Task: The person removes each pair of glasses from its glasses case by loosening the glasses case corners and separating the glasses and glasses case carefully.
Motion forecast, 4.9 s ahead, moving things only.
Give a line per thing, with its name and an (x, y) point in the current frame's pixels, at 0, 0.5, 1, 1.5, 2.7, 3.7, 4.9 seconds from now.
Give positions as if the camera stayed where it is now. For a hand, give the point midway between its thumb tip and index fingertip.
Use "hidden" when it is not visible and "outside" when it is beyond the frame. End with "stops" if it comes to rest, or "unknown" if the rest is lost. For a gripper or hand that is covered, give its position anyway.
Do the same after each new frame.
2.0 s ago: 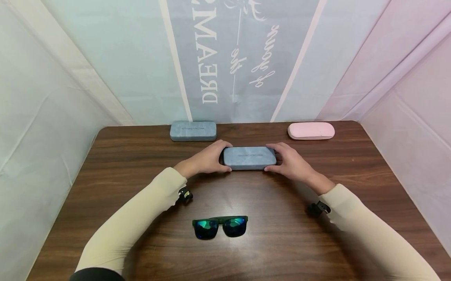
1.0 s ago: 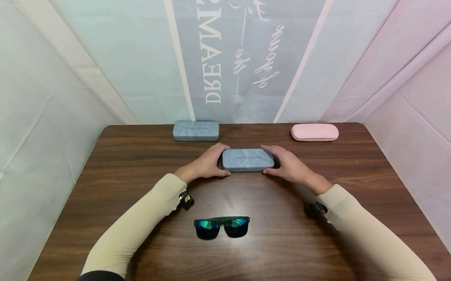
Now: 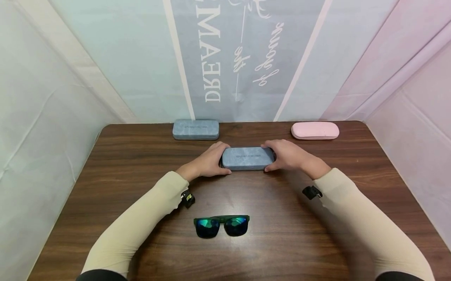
right hand: (267, 159) (267, 157) (268, 157) (268, 153) (270, 143) (270, 142) (268, 139)

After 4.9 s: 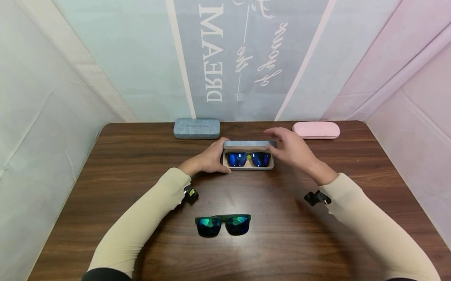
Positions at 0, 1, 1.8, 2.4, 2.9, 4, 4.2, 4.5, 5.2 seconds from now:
right hand: (270, 140) (254, 161) (249, 158) (250, 157) (251, 157) stops

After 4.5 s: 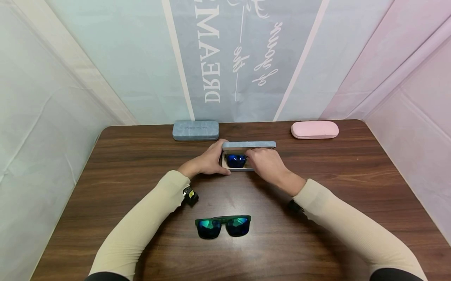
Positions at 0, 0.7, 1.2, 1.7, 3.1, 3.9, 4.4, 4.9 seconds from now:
blue-lens sunglasses with neon yellow arms: (247, 161) (248, 160) (249, 159) (252, 159) (266, 172) (277, 192) (284, 204) (288, 216)
right hand: (251, 158) (253, 158) (252, 158) (255, 158) (272, 170) (284, 191) (291, 203) (293, 214)

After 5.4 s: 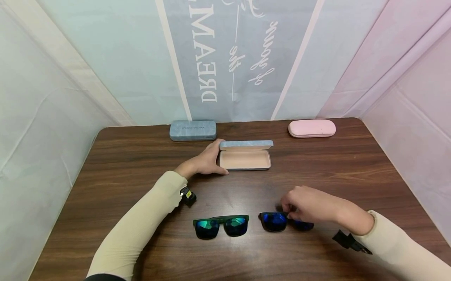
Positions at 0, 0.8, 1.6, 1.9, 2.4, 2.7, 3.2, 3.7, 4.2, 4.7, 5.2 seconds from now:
right hand: (293, 219) (293, 219) (283, 203) (280, 197) (271, 188) (265, 190) (261, 187) (260, 178) (261, 167) (264, 156) (265, 144)

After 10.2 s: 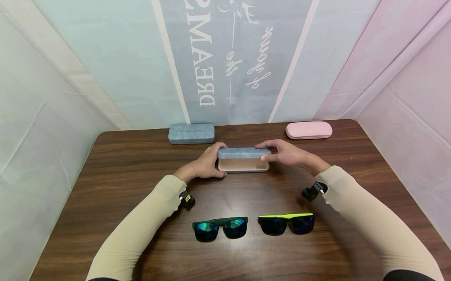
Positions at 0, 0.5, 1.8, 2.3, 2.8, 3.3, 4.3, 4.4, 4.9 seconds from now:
blue-grey glasses case: (244, 159) (244, 161) (244, 162) (244, 162) (244, 162) (244, 162) (233, 158) (231, 156) (217, 155)
left hand: (230, 161) (231, 163) (232, 164) (232, 164) (232, 164) (232, 164) (220, 160) (218, 159) (203, 157)
right hand: (261, 153) (262, 159) (261, 160) (261, 159) (261, 160) (261, 160) (251, 157) (249, 155) (235, 153)

